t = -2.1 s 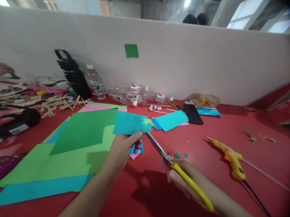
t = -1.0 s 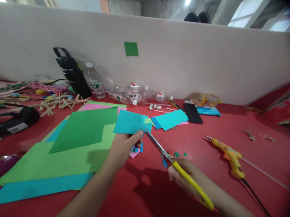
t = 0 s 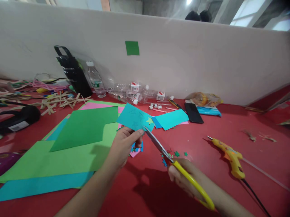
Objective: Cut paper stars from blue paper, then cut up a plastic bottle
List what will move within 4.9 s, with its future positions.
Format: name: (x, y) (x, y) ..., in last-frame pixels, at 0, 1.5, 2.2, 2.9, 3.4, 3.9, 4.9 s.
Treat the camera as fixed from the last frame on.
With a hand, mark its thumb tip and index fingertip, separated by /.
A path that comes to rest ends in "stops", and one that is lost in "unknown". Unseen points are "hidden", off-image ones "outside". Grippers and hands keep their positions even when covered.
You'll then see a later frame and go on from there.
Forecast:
light blue paper with drawn stars: (135, 119) (135, 119) (132, 126) (132, 127) (132, 128) (134, 129) (139, 114)
left hand: (144, 131)/(141, 139) (144, 131)/(141, 139) (144, 133)/(140, 146) (145, 133)/(141, 147) (146, 133)/(143, 147) (147, 134)/(144, 148) (143, 129)/(141, 136)
right hand: (163, 166)/(172, 178) (161, 165)/(174, 176) (172, 165)/(172, 182) (164, 165)/(170, 182) (163, 165)/(168, 182) stops

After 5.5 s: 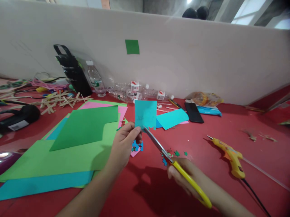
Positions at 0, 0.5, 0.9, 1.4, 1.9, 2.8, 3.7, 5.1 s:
light blue paper with drawn stars: (146, 115) (150, 117) (150, 118) (152, 118) (152, 118) (146, 113) (151, 119) (141, 115)
left hand: (141, 128)/(140, 135) (141, 130)/(139, 136) (141, 130)/(139, 136) (142, 128)/(140, 135) (141, 128)/(139, 135) (142, 130)/(140, 138) (142, 131)/(136, 137) (146, 131)/(143, 139)
right hand: (165, 166)/(174, 178) (172, 166)/(171, 180) (172, 165)/(175, 180) (164, 167)/(174, 179) (161, 168)/(173, 179) (170, 163)/(175, 180) (171, 165)/(177, 177) (167, 164)/(167, 180)

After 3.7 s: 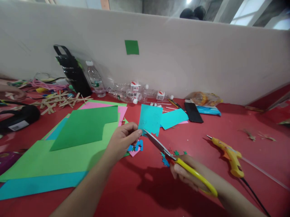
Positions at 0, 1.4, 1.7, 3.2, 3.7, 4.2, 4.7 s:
yellow-handled scissors: (176, 160) (172, 161) (171, 162) (170, 162) (173, 162) (175, 162) (176, 162)
light blue paper with drawn stars: (150, 119) (140, 115) (140, 115) (155, 124) (158, 130) (159, 131) (160, 134)
left hand: (142, 131)/(136, 137) (145, 131)/(143, 138) (147, 131)/(144, 139) (140, 127)/(139, 133) (141, 130)/(139, 135) stops
right hand: (170, 164)/(176, 177) (167, 163)/(167, 180) (163, 162)/(168, 179) (161, 164)/(169, 177) (169, 166)/(170, 177) (171, 166)/(172, 178) (173, 164)/(175, 178)

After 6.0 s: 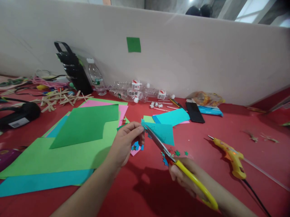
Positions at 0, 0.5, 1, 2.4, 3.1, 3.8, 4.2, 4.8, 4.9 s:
light blue paper with drawn stars: (161, 133) (160, 136) (161, 136) (162, 128) (161, 123) (160, 122) (160, 121) (162, 127) (161, 128)
right hand: (170, 164)/(175, 179) (166, 166)/(177, 177) (166, 167)/(178, 178) (170, 163)/(175, 179) (170, 163)/(171, 180) (163, 165)/(170, 182) stops

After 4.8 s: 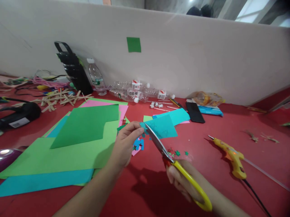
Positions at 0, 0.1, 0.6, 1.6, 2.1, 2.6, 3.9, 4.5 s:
yellow-handled scissors: (174, 163) (173, 163) (171, 164) (186, 139) (175, 145) (184, 142) (176, 159) (175, 159)
light blue paper with drawn stars: (162, 127) (162, 128) (161, 128) (160, 135) stops
small light blue paper star: hidden hidden hidden (155, 134) (169, 154) (170, 150) (148, 129) (148, 129)
left hand: (144, 128)/(140, 134) (144, 129)/(141, 133) (147, 130)/(142, 134) (156, 137)/(154, 140) (170, 159)/(167, 161) (168, 148)/(166, 154) (149, 132)/(147, 136) (149, 132)/(146, 137)
right hand: (163, 165)/(171, 181) (163, 165)/(171, 181) (164, 165)/(170, 179) (178, 139)/(179, 152) (167, 155)/(173, 157) (173, 146)/(178, 158) (170, 169)/(180, 175) (170, 169)/(181, 175)

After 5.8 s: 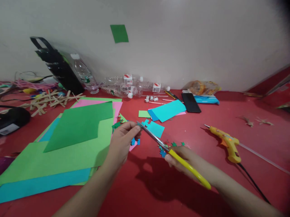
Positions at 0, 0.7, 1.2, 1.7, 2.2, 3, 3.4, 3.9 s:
yellow-handled scissors: (169, 151) (169, 151) (169, 151) (169, 152) (167, 154) (167, 156) (168, 155) (174, 139)
small light blue paper star: (140, 125) (139, 125) (139, 125) (140, 124) (139, 125) (140, 124) (139, 124) (161, 145)
left hand: (141, 127)/(139, 131) (140, 127)/(139, 132) (138, 125)/(137, 129) (140, 128)/(137, 133) (140, 128)/(138, 134) (141, 128)/(137, 135) (139, 128)/(137, 135) (161, 144)/(157, 151)
right hand: (161, 157)/(174, 165) (161, 158)/(174, 163) (163, 157)/(173, 166) (164, 157)/(172, 169) (163, 160)/(168, 172) (160, 160)/(170, 172) (157, 160)/(170, 170) (158, 149)/(166, 153)

